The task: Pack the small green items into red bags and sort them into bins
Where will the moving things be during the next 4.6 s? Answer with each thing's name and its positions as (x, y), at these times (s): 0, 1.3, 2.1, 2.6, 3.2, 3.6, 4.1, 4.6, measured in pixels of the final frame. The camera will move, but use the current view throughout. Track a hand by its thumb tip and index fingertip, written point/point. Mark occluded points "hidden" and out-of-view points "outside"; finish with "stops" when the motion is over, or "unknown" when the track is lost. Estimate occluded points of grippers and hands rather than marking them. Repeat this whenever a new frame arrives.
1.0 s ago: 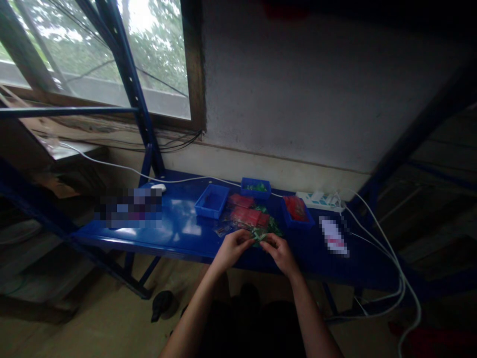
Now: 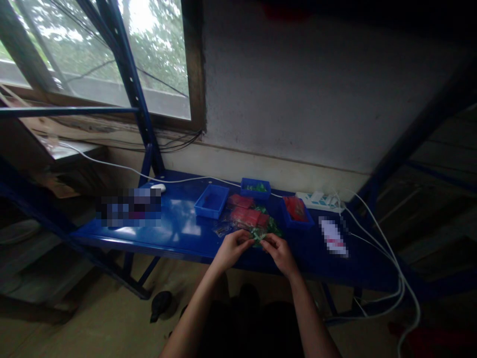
clear packet of small green items: (258, 237) (259, 238) (263, 247) (261, 246) stops

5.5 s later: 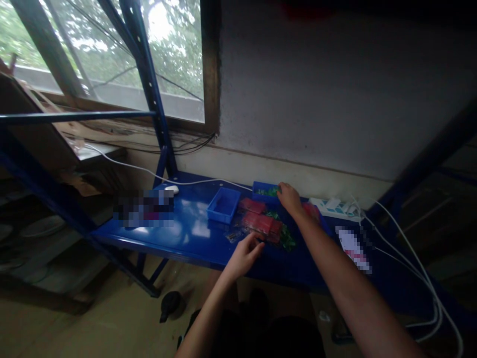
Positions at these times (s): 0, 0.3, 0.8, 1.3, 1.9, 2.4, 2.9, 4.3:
red plastic bag: (252, 206) (252, 206) (251, 207) (257, 223) (271, 244) stops
left hand: (265, 242)/(265, 240) (265, 242)/(267, 240) (266, 243)/(266, 244) (263, 239)/(262, 232) (271, 252)/(266, 267) (266, 242)/(263, 254) (263, 240)/(263, 250) (266, 242)/(260, 252)
right hand: (279, 190)/(278, 187) (271, 194)/(273, 191) (252, 208)/(251, 208) (268, 221)/(263, 221) (272, 244)/(268, 248) (271, 244)/(266, 241) (274, 241)/(270, 243) (273, 242)/(270, 243)

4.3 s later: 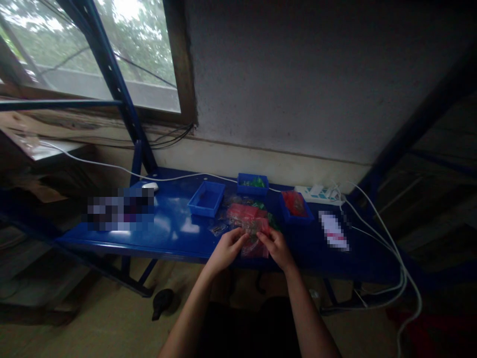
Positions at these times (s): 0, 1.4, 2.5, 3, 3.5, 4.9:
left hand: (249, 233)/(244, 243) (250, 234)/(246, 243) (248, 232)/(245, 240) (249, 231)/(245, 237) (249, 232)/(245, 238) (246, 229)/(244, 219)
right hand: (257, 232)/(254, 234) (257, 232)/(255, 234) (259, 231)/(255, 230) (260, 230)/(258, 231) (262, 230)/(259, 234) (272, 235)/(260, 227)

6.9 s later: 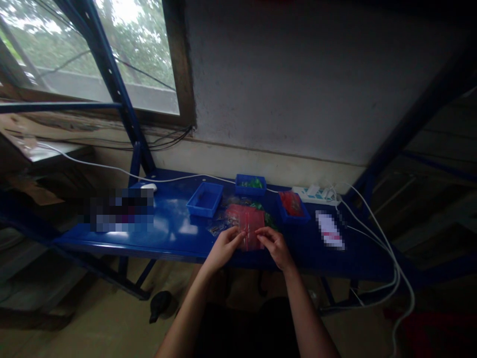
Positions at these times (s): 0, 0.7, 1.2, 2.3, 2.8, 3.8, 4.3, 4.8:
right hand: (259, 235)/(255, 234) (258, 235)/(255, 234) (259, 235)/(255, 234) (259, 235)/(255, 234) (259, 234)/(256, 229) (260, 236)/(254, 234) (265, 227)/(262, 220) (258, 232)/(258, 227)

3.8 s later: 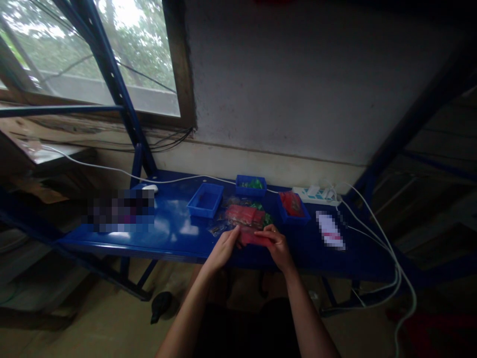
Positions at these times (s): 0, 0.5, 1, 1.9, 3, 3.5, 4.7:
red plastic bag: (253, 237) (251, 235) (253, 236) (253, 235) (292, 204) stops
left hand: (241, 224)/(243, 244) (246, 232)/(243, 242) (247, 233)/(246, 240) (246, 233)/(246, 241) (247, 233)/(249, 235) stops
right hand: (259, 236)/(254, 234) (265, 227)/(262, 220) (258, 232)/(258, 227) (256, 234)/(253, 228) (295, 208)/(290, 204) (288, 201)/(294, 198) (256, 217)/(253, 208)

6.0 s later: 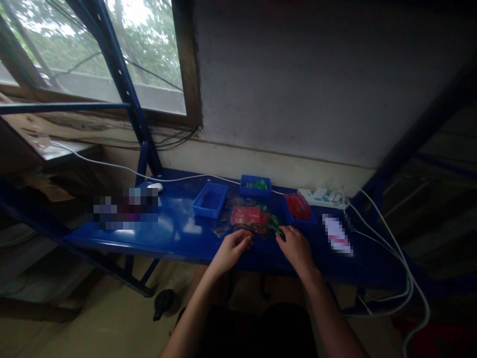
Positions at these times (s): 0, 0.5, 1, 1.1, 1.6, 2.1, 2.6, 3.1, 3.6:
clear packet of small green items: (278, 230) (257, 232) (257, 236) stops
left hand: (252, 236)/(255, 238) (253, 237)/(254, 237) (252, 237)/(246, 246) (252, 237)/(247, 245) (252, 235)/(247, 244) (256, 241)/(254, 242) (254, 240)/(254, 235) (254, 236)/(250, 244) (253, 238)/(252, 239)
right hand: (278, 231)/(276, 230) (265, 233)/(261, 231) (261, 238)/(258, 238) (261, 237)/(258, 237) (260, 237)/(259, 241) (260, 238)/(259, 243) (260, 238)/(258, 236) stops

